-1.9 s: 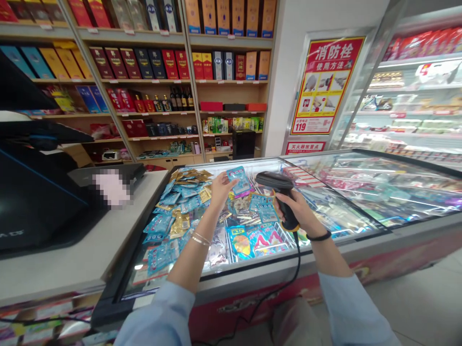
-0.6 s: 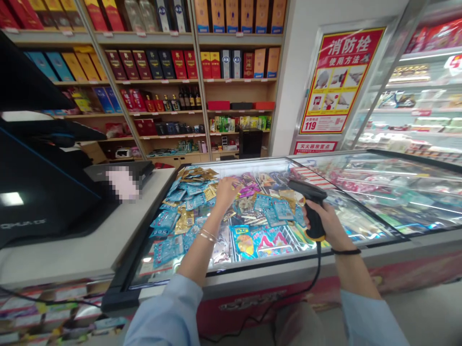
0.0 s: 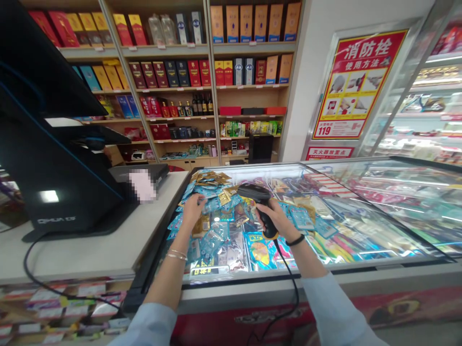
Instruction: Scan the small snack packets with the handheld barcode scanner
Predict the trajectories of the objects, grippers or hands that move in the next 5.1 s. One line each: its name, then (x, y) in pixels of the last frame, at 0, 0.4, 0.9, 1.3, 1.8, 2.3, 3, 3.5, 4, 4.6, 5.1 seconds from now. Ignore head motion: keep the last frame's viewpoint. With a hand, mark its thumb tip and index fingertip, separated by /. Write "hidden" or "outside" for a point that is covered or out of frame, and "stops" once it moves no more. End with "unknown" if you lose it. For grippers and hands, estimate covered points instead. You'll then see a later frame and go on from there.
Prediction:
black handheld barcode scanner: (260, 203) (252, 205) (255, 205) (258, 204) (255, 207) (253, 211) (259, 210) (329, 208) (362, 223) (359, 227) (320, 209)
blue snack packet: (210, 203) (211, 203) (212, 204) (210, 199) (207, 192) (205, 191) (210, 192) (265, 188) (304, 214) (301, 219) (301, 219)
left hand: (206, 200)/(206, 198) (214, 207)/(216, 198) (212, 208)/(214, 200) unknown
right hand: (256, 205)/(258, 212) (248, 207)/(250, 213) (251, 207)/(253, 212) (253, 205)/(256, 212) (250, 210)/(255, 219) (246, 214)/(253, 224) (255, 212)/(258, 218) (320, 205)/(320, 210) (353, 219)/(352, 224) (350, 221)/(349, 225) (313, 206)/(313, 210)

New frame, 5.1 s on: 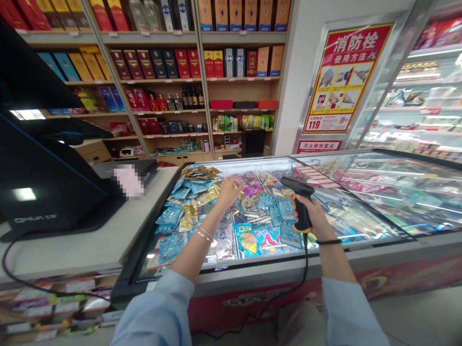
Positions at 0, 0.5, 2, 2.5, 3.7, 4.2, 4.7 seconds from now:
black handheld barcode scanner: (300, 198) (248, 197) (248, 198) (245, 198) (237, 200) (285, 194) (324, 204)
gold snack packet: (207, 197) (207, 197) (204, 199) (203, 184) (197, 182) (223, 188) (243, 193)
left hand: (242, 186)/(242, 183) (196, 196)/(198, 195) (214, 204)/(210, 198) (191, 187)/(191, 188) (186, 187)/(186, 188) (214, 193)/(211, 187) unknown
right hand: (294, 196)/(294, 199) (244, 197)/(246, 202) (243, 198)/(244, 201) (238, 199)/(243, 208) (231, 201)/(235, 208) (279, 191)/(281, 198) (318, 200)/(316, 204)

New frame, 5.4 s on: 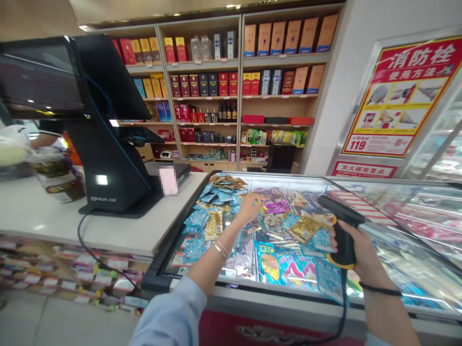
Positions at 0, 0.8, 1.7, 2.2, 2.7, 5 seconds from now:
black handheld barcode scanner: (343, 225) (268, 216) (271, 216) (274, 212) (269, 216) (386, 248)
blue snack packet with red picture: hidden (200, 214) (202, 199) (224, 200) (228, 200) (309, 235)
left hand: (261, 205)/(264, 202) (204, 224)/(198, 215) (204, 201)/(203, 199) (223, 201)/(223, 200) (226, 202)/(226, 198) (301, 232)/(307, 228)
right hand: (335, 223)/(333, 225) (263, 215)/(265, 222) (265, 215)/(267, 223) (269, 215)/(270, 224) (264, 218)/(267, 227) (377, 243)/(371, 246)

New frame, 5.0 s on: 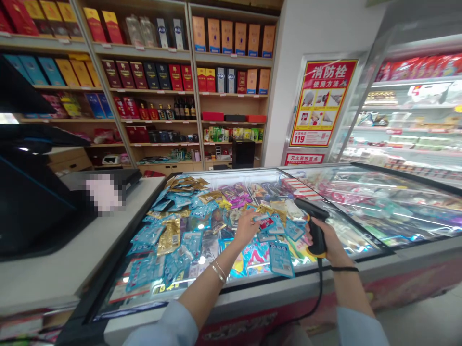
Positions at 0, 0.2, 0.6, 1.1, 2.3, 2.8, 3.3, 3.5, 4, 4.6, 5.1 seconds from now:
black handheld barcode scanner: (315, 221) (304, 216) (256, 205) (231, 209) (224, 213) (225, 213) (225, 213) (225, 212) (284, 198) (312, 221) (306, 220)
gold snack packet: (170, 235) (170, 235) (170, 235) (171, 236) (173, 201) (171, 200) (175, 203) (178, 205) (222, 196) (273, 231) (272, 234)
left hand: (258, 222)/(262, 217) (238, 209)/(241, 206) (177, 207)/(179, 204) (177, 231)/(169, 224) (170, 200)/(166, 205) (168, 200)/(164, 206) (172, 201)/(167, 205) (175, 203)/(171, 206) (225, 197)/(217, 193) (267, 231)/(259, 219) (257, 218)/(249, 211)
right hand: (309, 218)/(307, 221) (298, 214)/(296, 214) (251, 205)/(253, 210) (225, 209)/(228, 214) (220, 215)/(224, 224) (221, 215)/(223, 224) (220, 215)/(223, 222) (221, 214)/(224, 220) (279, 197)/(278, 201) (307, 218)/(305, 222) (299, 216)/(299, 221)

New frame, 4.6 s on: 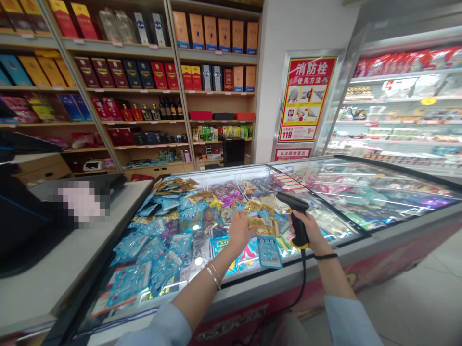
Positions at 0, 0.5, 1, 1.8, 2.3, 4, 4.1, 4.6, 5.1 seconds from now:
black handheld barcode scanner: (296, 213) (290, 213) (239, 201) (215, 210) (215, 210) (209, 217) (213, 213) (267, 200) (288, 215)
blue snack packet: hidden hidden hidden (153, 222) (154, 213) (171, 210) (176, 209) (239, 204) (260, 220)
left hand: (256, 227)/(248, 216) (246, 215)/(238, 209) (158, 206)/(155, 207) (152, 230)/(156, 221) (150, 209)/(147, 208) (168, 212)/(168, 212) (170, 213)/(170, 212) (235, 205)/(235, 198) (256, 230)/(257, 216)
right hand: (291, 211)/(290, 215) (284, 210)/(285, 214) (234, 201)/(237, 208) (210, 211)/(214, 218) (210, 212)/(213, 218) (205, 221)/(210, 228) (209, 218)/(214, 223) (263, 200)/(264, 206) (282, 212)/(283, 220)

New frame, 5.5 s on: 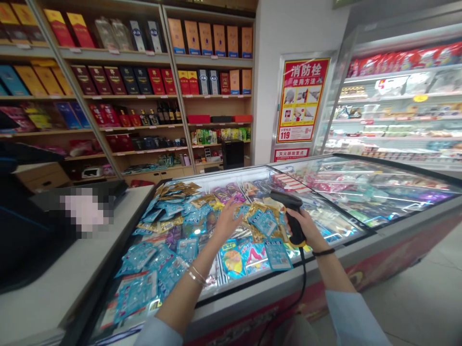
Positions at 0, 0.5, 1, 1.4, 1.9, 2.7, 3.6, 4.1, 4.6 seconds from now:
black handheld barcode scanner: (291, 210) (248, 201) (229, 213) (228, 215) (231, 214) (217, 219) (216, 221) (217, 221) (223, 214)
blue snack packet: hidden (186, 251) (186, 251) (187, 250) (184, 223) (174, 212) (169, 211) stops
left hand: (241, 213)/(243, 205) (164, 215)/(166, 214) (181, 238)/(178, 234) (185, 254)/(184, 241) (179, 225)/(178, 219) (177, 219)/(176, 217) (173, 217)/(172, 213) stops
right hand: (286, 209)/(285, 213) (243, 202)/(246, 206) (225, 214)/(226, 217) (224, 216)/(226, 219) (226, 215)/(228, 218) (214, 223)/(219, 232) (212, 227)/(217, 235) (212, 227)/(218, 236) (219, 218)/(223, 225)

